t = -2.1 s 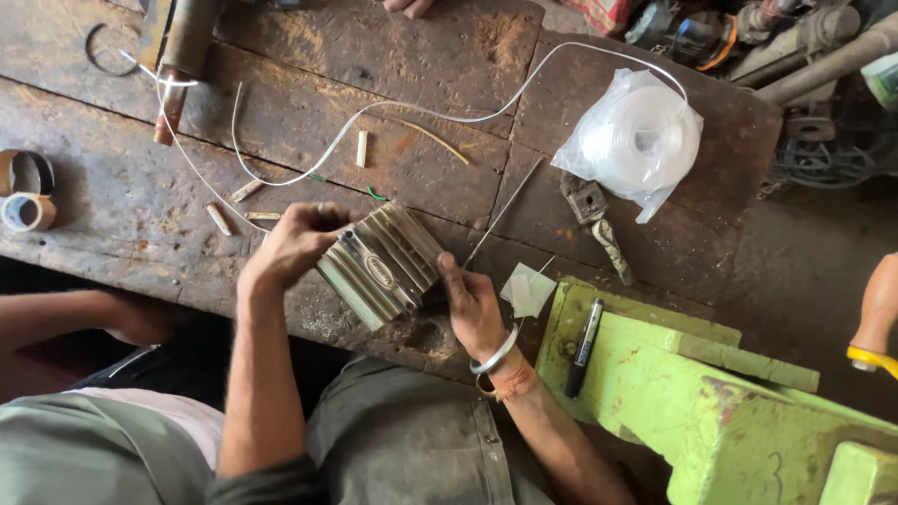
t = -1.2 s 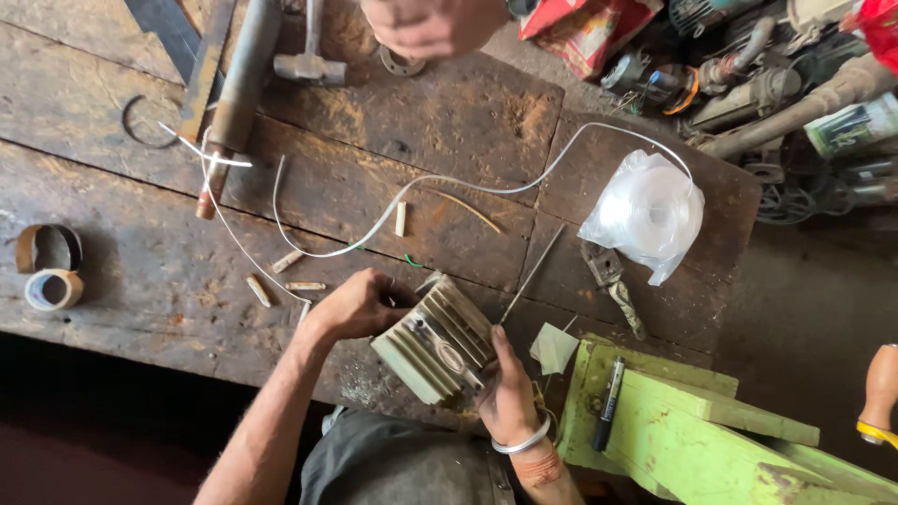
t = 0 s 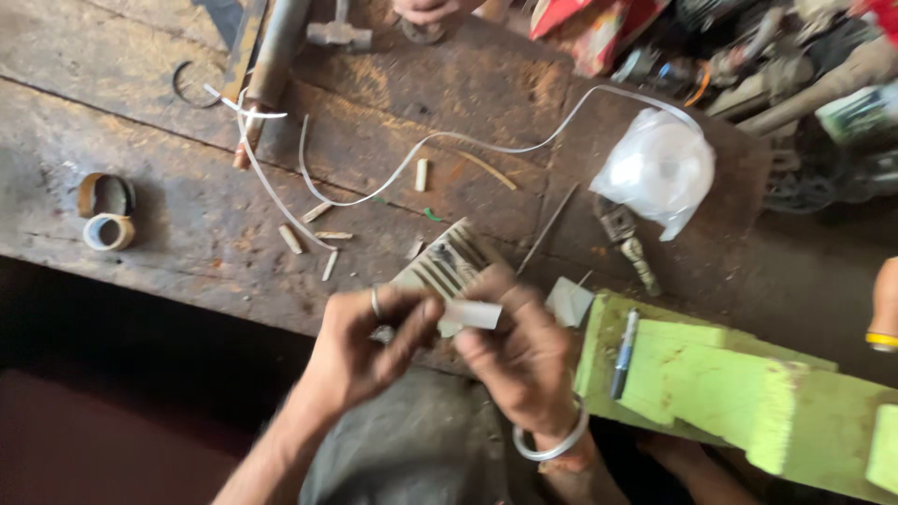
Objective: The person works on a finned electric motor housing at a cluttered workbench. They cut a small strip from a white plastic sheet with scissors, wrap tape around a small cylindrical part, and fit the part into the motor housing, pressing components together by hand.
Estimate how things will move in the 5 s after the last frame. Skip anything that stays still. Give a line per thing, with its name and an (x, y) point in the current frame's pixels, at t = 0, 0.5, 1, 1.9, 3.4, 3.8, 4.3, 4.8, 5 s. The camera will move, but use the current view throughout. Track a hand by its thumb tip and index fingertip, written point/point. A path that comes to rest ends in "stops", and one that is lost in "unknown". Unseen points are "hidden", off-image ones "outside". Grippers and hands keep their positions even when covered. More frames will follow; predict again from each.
small white plastic strip: (471, 314) (454, 411) (392, 382) (388, 334) (402, 278) (410, 270) (410, 279) (389, 308) (424, 307)
brass-handled scissors: (541, 354) (541, 354) (541, 354) (541, 354) (558, 347) (541, 354) (521, 387) (472, 392) (449, 396)
left hand: (427, 316)/(430, 308) (425, 420)/(422, 375) (348, 365)/(373, 375) (348, 326)/(373, 313) (397, 296)/(406, 280) (404, 297)/(414, 275) (401, 296)/(415, 283) (388, 324)/(389, 312) (413, 326)/(427, 312)
right hand: (476, 335)/(484, 294) (454, 426)/(449, 399) (387, 387)/(392, 371) (406, 365)/(415, 347) (549, 388)/(564, 369) (522, 385)/(532, 383) (469, 408)/(474, 409) (412, 428)/(425, 420) (391, 439)/(403, 434)

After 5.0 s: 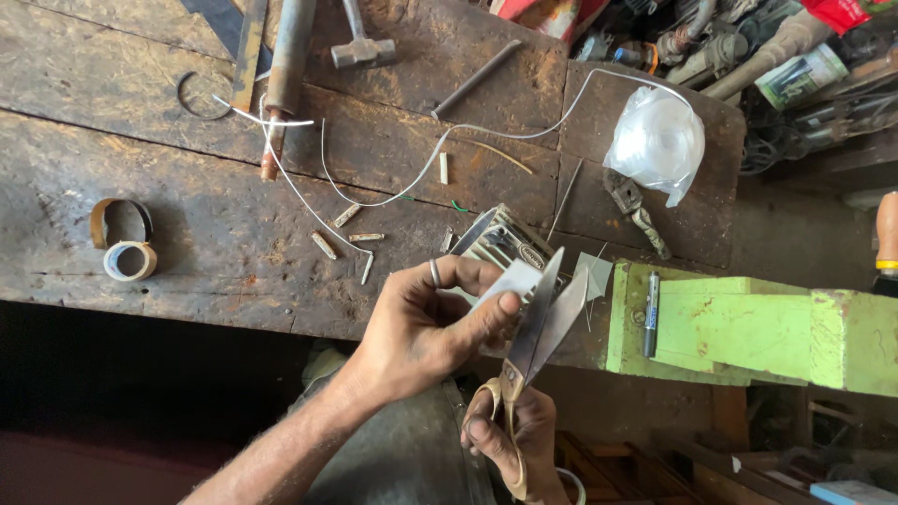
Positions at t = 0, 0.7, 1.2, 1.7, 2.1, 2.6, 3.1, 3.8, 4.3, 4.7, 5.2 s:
small white plastic strip: (508, 288) (528, 263) (540, 265) (543, 275) (544, 282) (543, 295) (543, 309) (536, 298) (532, 288) stops
brass-handled scissors: (514, 376) (508, 379) (505, 382) (507, 388) (507, 390) (506, 397) (503, 410) (499, 400) (496, 390) stops
left hand: (504, 306)/(507, 293) (518, 290)/(518, 271) (533, 297)/(529, 272) (535, 305)/(534, 279) (536, 312)/(533, 286) (535, 325)/(534, 300) (537, 342)/(536, 313) (529, 330)/(528, 296) (525, 318)/(526, 288) stops
right hand: (474, 423)/(478, 419) (461, 428)/(470, 419) (458, 431)/(467, 417) (457, 434)/(468, 430) (457, 439)/(467, 424) (456, 445)/(469, 444) (451, 454)/(468, 453) (450, 447)/(464, 447) (447, 433)/(463, 435) (446, 426)/(464, 431) (446, 418)/(462, 431)

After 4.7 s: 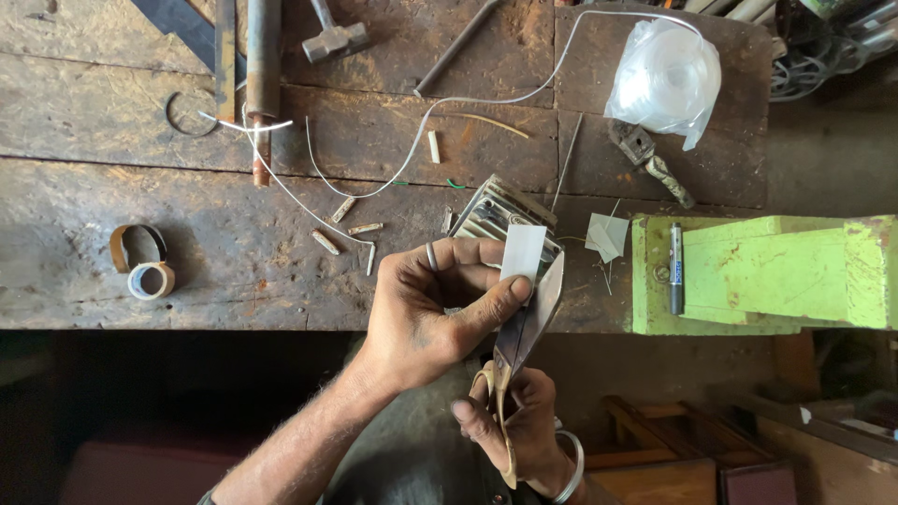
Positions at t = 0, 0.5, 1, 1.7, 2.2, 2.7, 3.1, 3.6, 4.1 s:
small white plastic strip: (522, 258) (523, 258) (520, 256) (503, 249) (497, 264) (507, 275) (480, 269) stops
brass-handled scissors: (504, 366) (504, 364) (507, 356) (520, 343) (529, 337) (542, 329) (531, 351) (501, 360) (502, 361)
left hand: (514, 292)/(515, 258) (516, 291)/(517, 258) (513, 286)/(514, 255) (499, 275)/(502, 249) (498, 262)/(492, 267) (506, 290)/(500, 279) (493, 269)/(482, 269) (503, 280)/(499, 260) (509, 278)/(511, 256)
right hand: (458, 406)/(478, 410) (459, 398)/(478, 409) (462, 392)/(480, 399) (477, 378)/(488, 384) (490, 369)/(497, 373) (502, 359)/(506, 365) (495, 384)/(505, 387) (464, 407)/(481, 405) (466, 407)/(481, 403)

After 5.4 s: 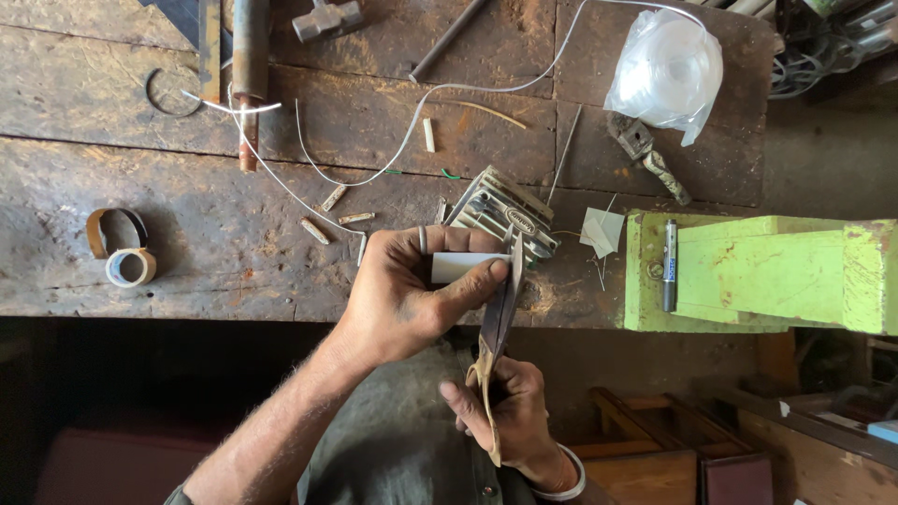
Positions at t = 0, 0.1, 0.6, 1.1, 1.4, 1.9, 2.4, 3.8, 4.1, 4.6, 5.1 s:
small white plastic strip: (467, 267) (468, 267) (471, 269) (473, 269) (463, 268) (443, 255) (466, 289) (485, 269) (498, 273) (491, 275) (488, 284)
brass-handled scissors: (487, 353) (487, 353) (490, 345) (497, 343) (501, 336) (593, 292) (586, 262) (550, 332) (518, 365) (504, 368) (497, 374)
left hand: (497, 274)/(489, 280) (498, 272)/(493, 279) (498, 279)/(487, 285) (492, 295)/(489, 266) (480, 271)/(475, 247) (417, 257)/(439, 243) (445, 290)/(453, 278) (511, 279)/(514, 259) (528, 282)/(518, 295) (521, 284)/(486, 307) (518, 290)/(484, 308)
right hand: (449, 386)/(472, 400) (448, 387)/(471, 404) (450, 382)/(469, 391) (467, 388)/(468, 385) (471, 374)/(476, 370) (573, 321)/(600, 319) (501, 319)/(506, 293) (515, 367)/(522, 370) (475, 420)/(497, 399) (459, 414)/(484, 403) (454, 411)/(478, 414)

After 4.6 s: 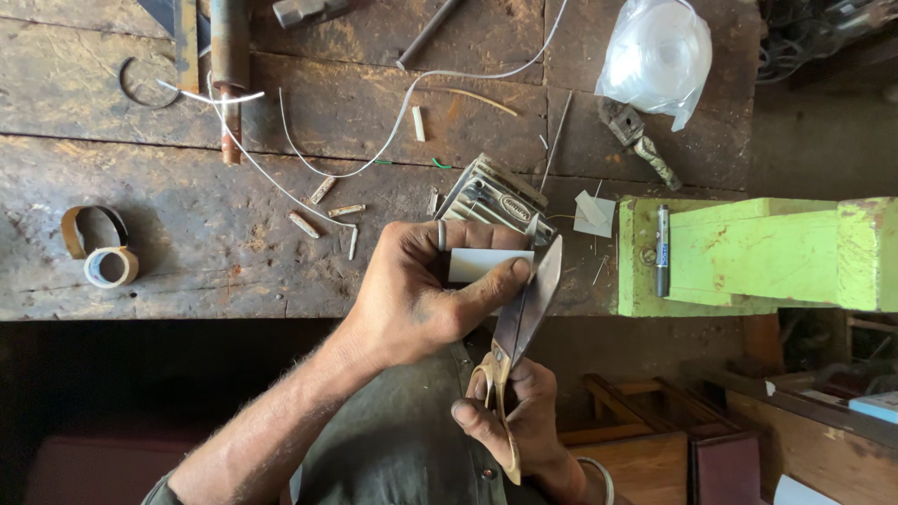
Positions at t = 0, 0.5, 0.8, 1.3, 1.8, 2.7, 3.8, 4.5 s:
small white plastic strip: (488, 264) (486, 273) (484, 274) (484, 272) (479, 266) (470, 217) (498, 236) (507, 247)
brass-handled scissors: (502, 358) (494, 364) (493, 364) (490, 363) (488, 353) (483, 351) (488, 356) (488, 363)
left hand: (519, 273)/(484, 296) (517, 278)/(482, 298) (510, 284)/(494, 295) (509, 282)/(508, 283) (503, 275)/(497, 276) (471, 239)/(486, 236) (496, 264)/(505, 245) (503, 276)/(509, 259)
right hand: (458, 406)/(482, 394) (453, 403)/(476, 405) (451, 402)/(473, 409) (449, 400)/(473, 408) (451, 391)/(470, 393) (451, 397)/(464, 394) (451, 399)/(468, 393) (450, 400)/(470, 398)

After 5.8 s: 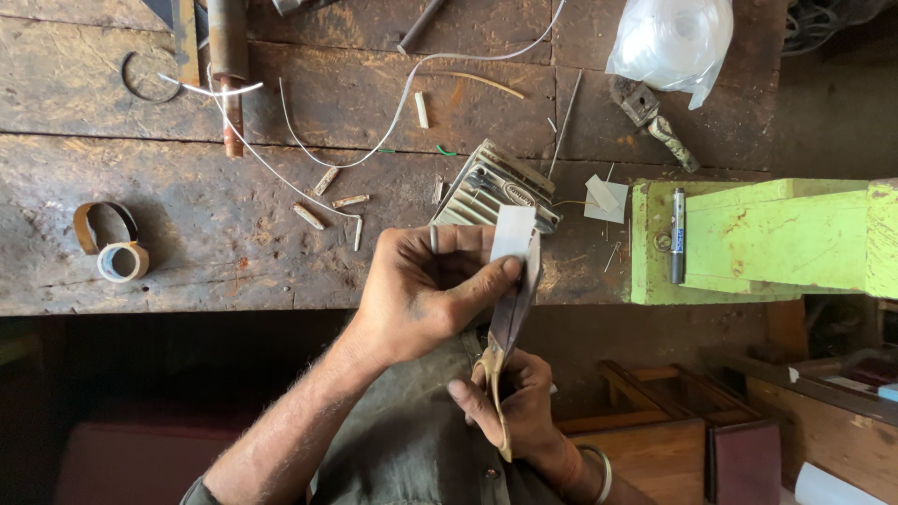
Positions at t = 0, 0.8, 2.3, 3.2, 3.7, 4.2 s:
small white plastic strip: (511, 237) (514, 248) (511, 272) (455, 310) hidden hidden
brass-handled scissors: (495, 351) (498, 348) (500, 340) (579, 261) stops
left hand: (508, 270)/(514, 254) (512, 280)/(514, 273) (507, 300)/(513, 290) (434, 314)/(438, 297) (482, 336)/(481, 324) (493, 258)/(437, 171)
right hand: (456, 384)/(479, 389) (459, 382)/(479, 386) (460, 373)/(477, 379) (571, 294)/(585, 276) (497, 353)/(496, 319) (485, 235)/(489, 219)

